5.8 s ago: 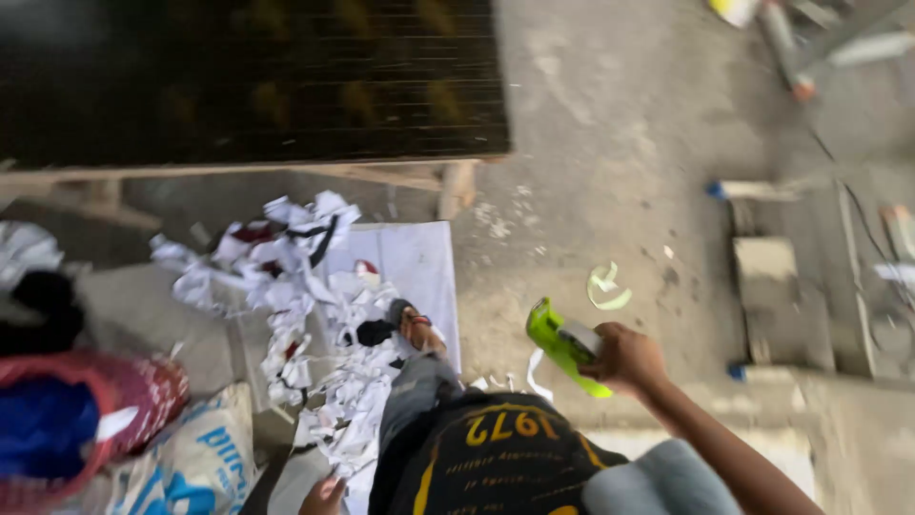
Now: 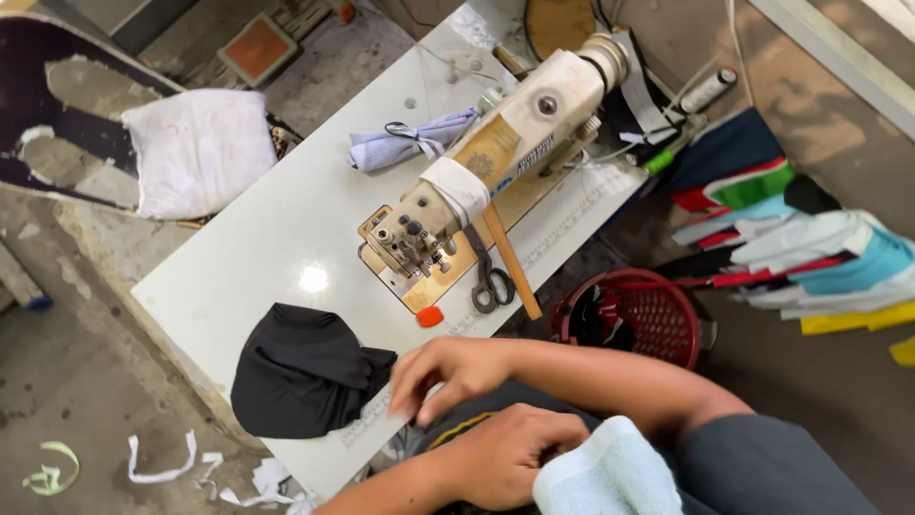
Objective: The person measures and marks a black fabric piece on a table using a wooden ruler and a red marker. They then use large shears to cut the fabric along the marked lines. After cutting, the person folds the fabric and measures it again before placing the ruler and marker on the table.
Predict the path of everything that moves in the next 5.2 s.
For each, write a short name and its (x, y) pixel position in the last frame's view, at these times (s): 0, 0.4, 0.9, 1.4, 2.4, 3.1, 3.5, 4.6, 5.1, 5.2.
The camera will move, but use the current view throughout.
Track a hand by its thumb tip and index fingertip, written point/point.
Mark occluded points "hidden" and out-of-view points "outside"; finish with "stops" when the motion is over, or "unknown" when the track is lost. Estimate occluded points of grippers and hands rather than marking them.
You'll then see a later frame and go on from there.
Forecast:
wooden ruler: (509, 257) (509, 257) (509, 257) (501, 233) (515, 217) stops
left hand: (569, 469)/(587, 466) (432, 387)/(432, 392) (464, 345)/(452, 356) (494, 313)/(480, 319) (501, 314)/(494, 311) (479, 304)/(487, 309) (478, 306)/(486, 311) (475, 294)/(497, 307) (485, 291)/(493, 295) (497, 244)/(502, 244)
right hand: (423, 417)/(401, 410) (596, 252)/(592, 281) (631, 107)/(635, 116) (535, 259)/(518, 247) (571, 227)/(570, 225) (626, 114)/(615, 135) (647, 71)/(646, 86) outside outside outside

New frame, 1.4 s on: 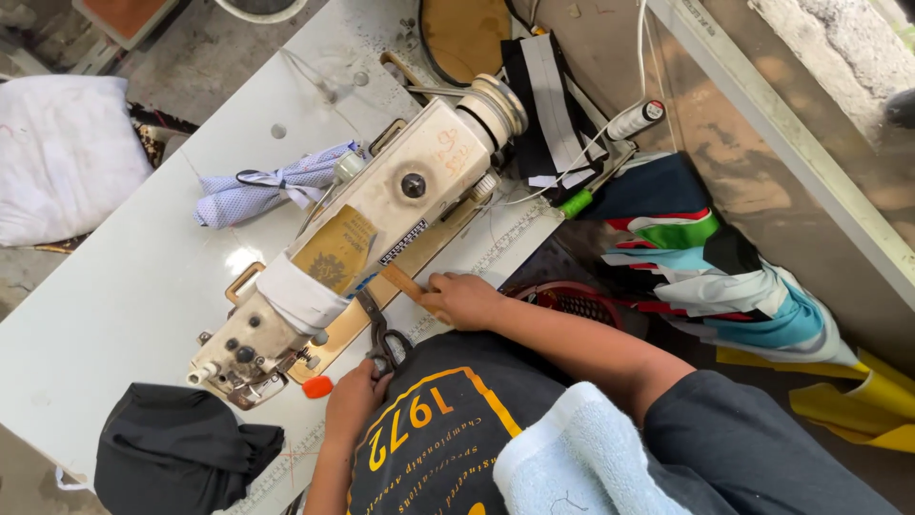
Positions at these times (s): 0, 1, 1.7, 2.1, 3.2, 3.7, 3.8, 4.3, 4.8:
red thread spool: hidden hidden hidden hidden hidden outside (302, 144) (290, 226) (173, 191)
left hand: (391, 376)/(376, 383) (402, 372)/(396, 367) (375, 365)/(390, 362) (377, 364)/(390, 361) (355, 381)/(389, 378) (352, 400)/(366, 395) (343, 380)/(356, 368) (310, 254)/(261, 213) (197, 213)/(190, 181)
right hand: (436, 316)/(419, 300) (474, 283)/(474, 281) (521, 182)/(515, 196) (555, 115)/(554, 133) outside outside/(252, 7) (279, 145)/(284, 133) (275, 255)/(262, 210) (233, 193)/(253, 164)

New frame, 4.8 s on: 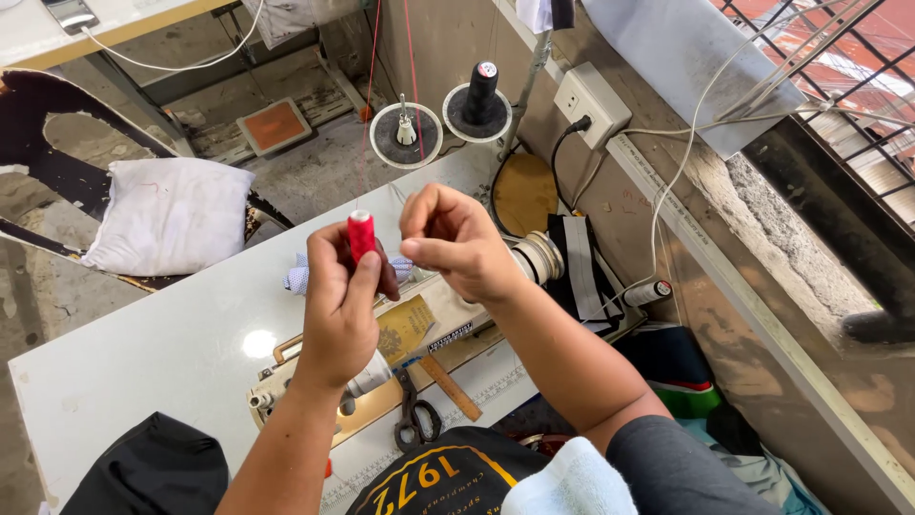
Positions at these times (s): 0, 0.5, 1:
red thread spool: (362, 237) (368, 186) (428, 248)
left hand: (371, 253)/(370, 235) (364, 191)/(369, 183) (440, 256)/(435, 238)
right hand: (406, 245)/(418, 233) (385, 195)/(394, 200) (471, 225)/(451, 194)

